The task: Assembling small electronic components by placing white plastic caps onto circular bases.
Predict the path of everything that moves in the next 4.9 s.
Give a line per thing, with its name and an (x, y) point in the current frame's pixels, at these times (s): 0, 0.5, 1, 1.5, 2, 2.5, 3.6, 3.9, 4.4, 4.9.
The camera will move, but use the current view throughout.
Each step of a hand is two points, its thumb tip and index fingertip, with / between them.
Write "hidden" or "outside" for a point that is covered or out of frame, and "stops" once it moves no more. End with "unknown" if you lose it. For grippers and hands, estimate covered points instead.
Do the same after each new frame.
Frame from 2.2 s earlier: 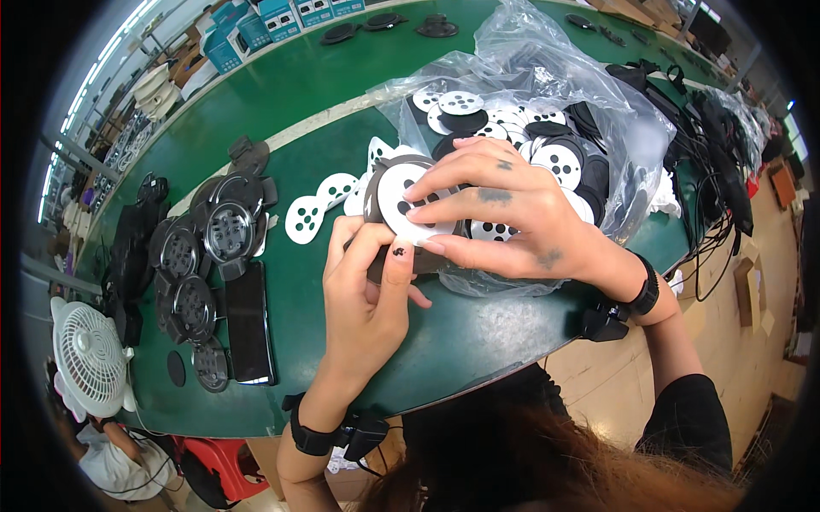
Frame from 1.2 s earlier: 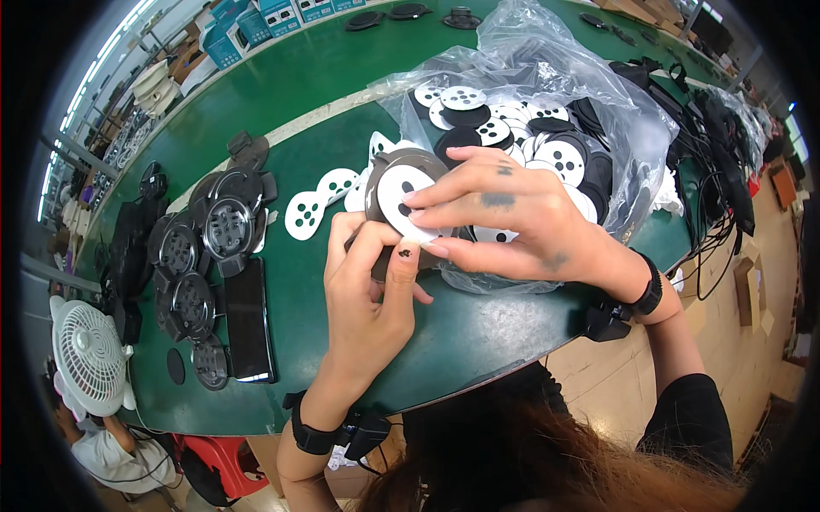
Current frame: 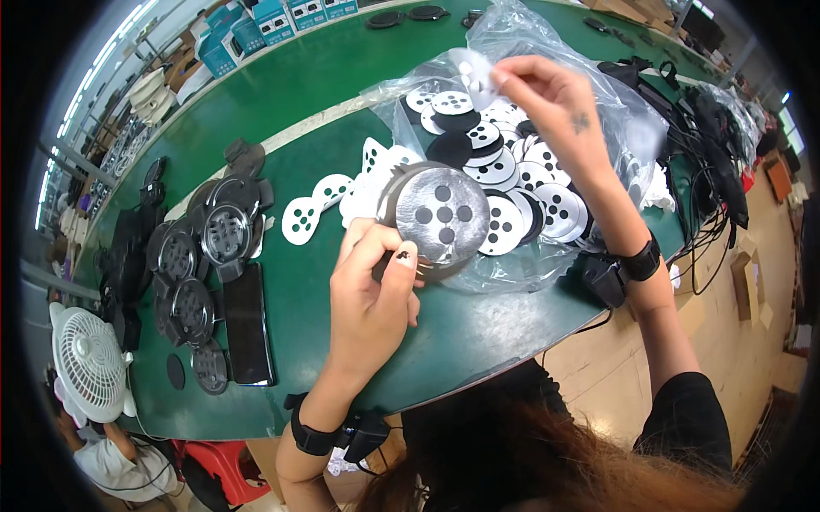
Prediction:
smoky translucent round base: (423, 225) (458, 242) (484, 300) (406, 212) (412, 207) (418, 205) (416, 200) (416, 199) (406, 179) (422, 225)
black round adhesive pad: (443, 215) (411, 199) (431, 224) (457, 156) (444, 162) (440, 171) (432, 177) (430, 177) (406, 178) (423, 228)
left hand: (410, 250)/(415, 262) (374, 226)/(398, 241) (413, 250)/(421, 292) (342, 231)/(357, 209) (382, 236)/(355, 193) (406, 252)/(367, 189) (418, 253)/(376, 180) (416, 250)/(374, 178) (357, 223)/(348, 172) (393, 229)/(387, 197)
right hand: (494, 84)/(485, 73) (461, 204)/(441, 171) (459, 273)/(401, 181) (481, 172)/(444, 144) (469, 146)/(464, 128) (456, 155)/(477, 143) (454, 169)/(476, 155) (452, 167)/(474, 155) (438, 215)/(438, 146) (434, 201)/(450, 211)

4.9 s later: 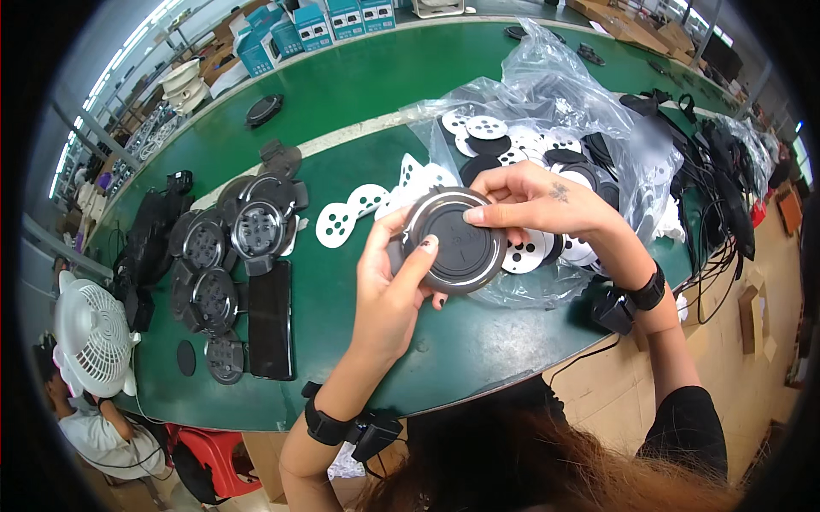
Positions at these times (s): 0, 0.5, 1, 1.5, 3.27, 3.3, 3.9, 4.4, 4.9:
smoky translucent round base: (454, 239) (361, 61) stops
black round adhesive pad: (455, 242) (358, 59) stops
smoky translucent round base: (264, 110) (264, 110) (264, 110) (278, 68) (468, 267) (468, 267) (451, 257) (443, 238) (455, 232)
black round adhesive pad: hidden hidden hidden hidden (466, 228) (466, 228) (448, 243) (444, 244) (434, 262)
white perforated backing paper: hidden hidden hidden hidden (467, 230) (467, 229) (448, 244) (444, 245) (434, 262)
left hand: (431, 240)/(425, 210) (398, 223)/(412, 202) (441, 244)/(459, 247) (435, 246)/(454, 250) (440, 256)/(435, 261) (440, 255)/(435, 262) (413, 246)/(413, 257) (419, 248)/(410, 250) (452, 258)/(432, 246)
right hand: (469, 218)/(481, 229) (402, 95)/(413, 111) (330, 118)/(324, 106) (307, 84)/(296, 69) (492, 205)/(474, 187) (495, 207)/(477, 189) (507, 229)/(481, 224) (504, 231)/(478, 226) (497, 248)/(468, 245)

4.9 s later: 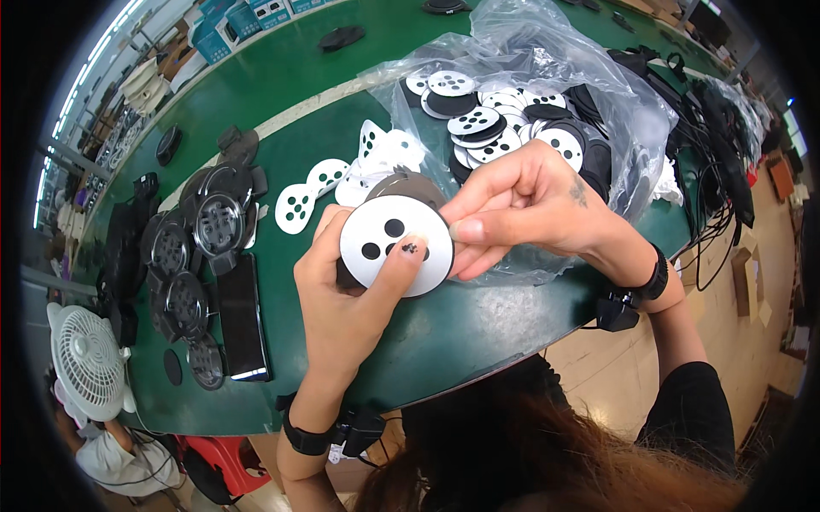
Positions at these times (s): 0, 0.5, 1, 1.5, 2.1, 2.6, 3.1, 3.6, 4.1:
smoky translucent round base: (400, 220) (404, 220) (401, 219) (401, 220) (399, 218) (404, 221) (440, 317) (456, 303) (449, 325)
black round adhesive pad: (396, 247) (398, 246) (395, 246) (397, 248) (395, 249) (397, 248) (422, 281) (445, 240) (485, 268)
white perforated backing paper: (396, 247) (398, 246) (395, 246) (397, 248) (395, 249) (397, 248) (415, 283) (422, 222) (460, 114)
left hand: (417, 240)/(394, 226) (417, 239)/(398, 226) (417, 237)/(394, 223) (419, 238)/(396, 225) (420, 242)/(391, 228) (419, 240)/(392, 224) (413, 244)/(437, 239) (433, 253)/(436, 221) (472, 295)/(453, 298)
right hand: (469, 227)/(436, 223) (468, 227)/(441, 226) (466, 227)/(434, 226) (468, 226)/(436, 224) (458, 233)/(434, 229) (450, 245)/(444, 227) (461, 293)/(463, 275) (457, 217)/(461, 200) (477, 101)/(470, 98)

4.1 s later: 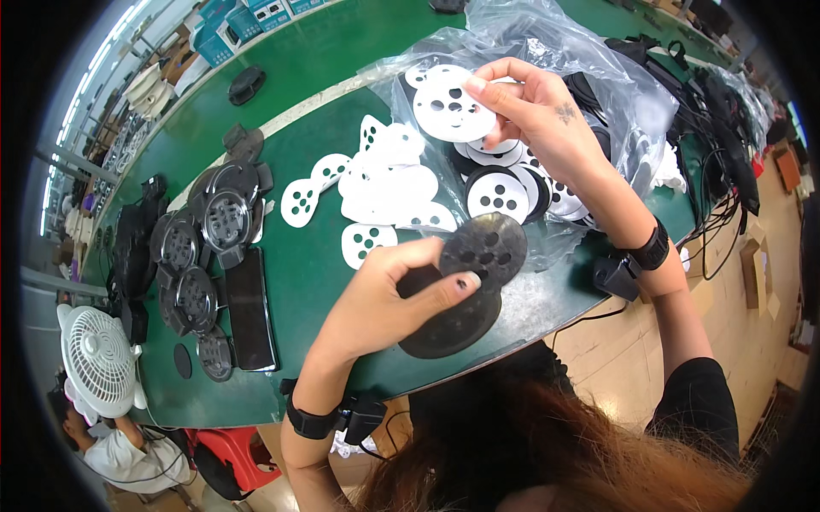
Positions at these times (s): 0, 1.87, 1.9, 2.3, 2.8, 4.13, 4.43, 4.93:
smoky translucent round base: (448, 311) (380, 207) (381, 205) (390, 189) (406, 192) (351, 168) (350, 168) (342, 168)
black round adhesive pad: (483, 253) (459, 158) (456, 159) (442, 162) (438, 167) (351, 168) (349, 166) (342, 166)
left hand: (470, 281)/(453, 284) (297, 215)/(326, 170) (300, 216)/(325, 170) (352, 239)/(344, 184) (391, 253)/(365, 199) (328, 201)/(315, 156) (337, 191)/(321, 159) (332, 192)/(318, 161)
right hand: (470, 91)/(465, 89) (482, 131)/(482, 136) (479, 132)/(480, 136) (463, 142)/(491, 134) (464, 157)/(504, 151) unknown

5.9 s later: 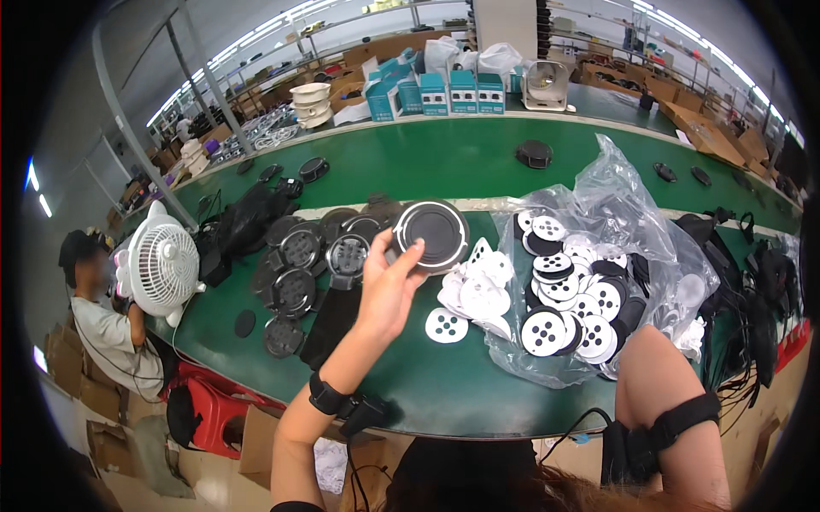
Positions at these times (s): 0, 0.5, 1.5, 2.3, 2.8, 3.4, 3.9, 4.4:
smoky translucent round base: (430, 237) (482, 154) stops
black round adhesive pad: (430, 236) (483, 153) stops
smoky translucent round base: (314, 166) (314, 166) (314, 166) (314, 166) (348, 159) (372, 157) (370, 129) (408, 253)
left hand: (419, 241)/(415, 225) (457, 172)/(422, 169) (171, 217)/(118, 166) (416, 271)/(377, 203) (437, 297)/(429, 260) (437, 309)/(443, 288) (424, 287)/(427, 262) (408, 262)/(421, 257)

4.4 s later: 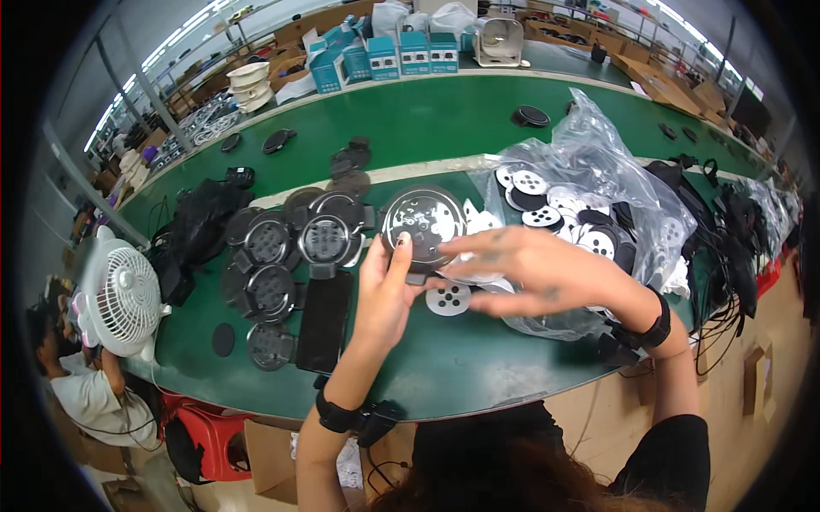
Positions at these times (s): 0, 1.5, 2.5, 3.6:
smoky translucent round base: (424, 227) (485, 323) (481, 323) (470, 314)
left hand: (403, 236)/(414, 229) (479, 293)/(482, 290) (486, 298)/(478, 296) (484, 308)/(482, 303)
right hand: (487, 293)/(459, 262) (505, 307)/(505, 287) (507, 306)/(498, 291) (506, 306)/(507, 292)

